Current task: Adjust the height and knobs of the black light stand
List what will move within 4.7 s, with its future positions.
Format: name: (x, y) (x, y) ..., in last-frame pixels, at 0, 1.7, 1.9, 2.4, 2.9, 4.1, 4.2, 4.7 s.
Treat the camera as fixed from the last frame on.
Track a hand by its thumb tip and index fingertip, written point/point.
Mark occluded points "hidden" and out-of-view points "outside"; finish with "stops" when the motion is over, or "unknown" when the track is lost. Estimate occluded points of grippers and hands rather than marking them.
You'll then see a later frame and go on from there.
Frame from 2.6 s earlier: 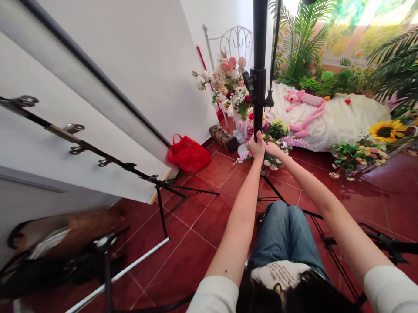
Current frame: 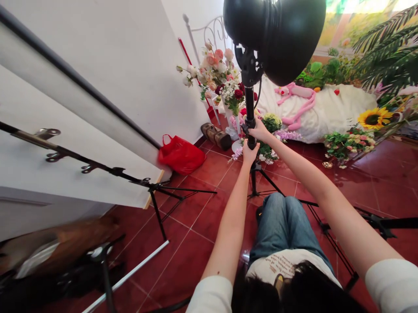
black light stand with round reflector lamp: (250, 109) (250, 111) (250, 110) (246, 112) (227, 125) (242, 154) (243, 157) (334, 210)
black light stand with boxy lamp head: (385, 224) (385, 224) (385, 224) (385, 224) (385, 224) (385, 224) outside outside
left hand: (260, 142)/(253, 143) (260, 142)/(253, 141) (260, 143)/(253, 141) (257, 145)/(251, 144) (246, 155)/(238, 155) unknown

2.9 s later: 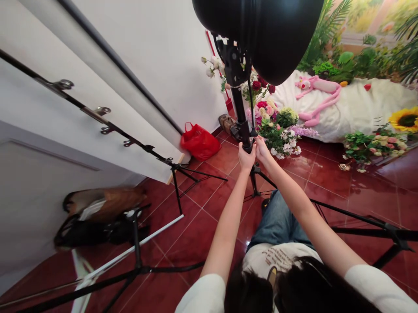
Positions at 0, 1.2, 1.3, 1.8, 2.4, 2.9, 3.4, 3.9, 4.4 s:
black light stand with round reflector lamp: (240, 111) (252, 141) (253, 143) (337, 202) stops
black light stand with boxy lamp head: (395, 235) (395, 235) outside outside outside outside outside outside outside
right hand: (254, 133)/(254, 134) outside outside outside outside outside outside outside outside

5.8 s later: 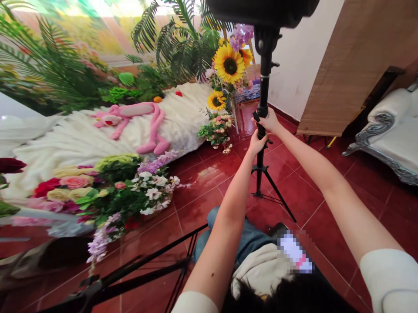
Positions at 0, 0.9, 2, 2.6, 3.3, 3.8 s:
left hand: (271, 133)/(264, 134) (269, 135)/(264, 134) (268, 133)/(264, 136) (268, 133)/(264, 135) (261, 142)/(260, 139) (176, 226)/(180, 223)
right hand: (245, 114)/(254, 112) (248, 118)/(254, 115) (270, 139)/(272, 141) (267, 138)/(270, 145) (271, 133)/(267, 147) (275, 137)/(267, 146)

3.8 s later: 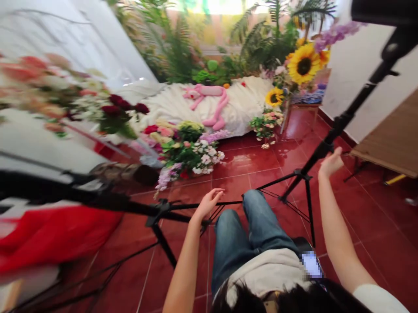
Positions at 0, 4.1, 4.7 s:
black light stand with round reflector lamp: (85, 197) (36, 170) (12, 166)
left hand: (224, 192)/(224, 192) (75, 191)/(58, 191) (81, 189)/(52, 189)
right hand: (342, 149)/(325, 156) (114, 181)/(109, 182) outside

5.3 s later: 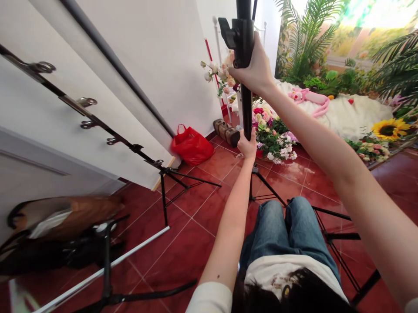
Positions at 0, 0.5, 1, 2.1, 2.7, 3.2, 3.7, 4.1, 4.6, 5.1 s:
black light stand with round reflector lamp: (246, 97) (246, 103) (247, 101) (247, 104) (246, 106) (247, 108) (247, 107) outside stops
black light stand with boxy lamp head: (343, 237) (343, 237) (343, 237) (343, 237) (343, 237) (343, 237) (343, 237) (343, 237) (343, 237) outside
right hand: (228, 70)/(233, 37) (254, 127)/(250, 122) (252, 131)/(253, 137) (249, 132)/(253, 136) unknown

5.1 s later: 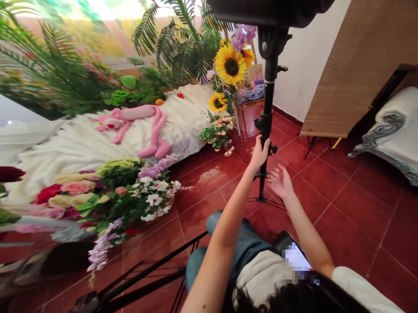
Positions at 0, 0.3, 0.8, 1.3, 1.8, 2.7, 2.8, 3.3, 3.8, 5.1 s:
right hand: (276, 164)/(277, 172) (276, 143)/(276, 152) (277, 150)/(275, 149) (272, 158)/(271, 157) (252, 138)/(256, 138) (251, 81)/(257, 99) (249, 82)/(257, 99) (272, 148)/(279, 149) unknown

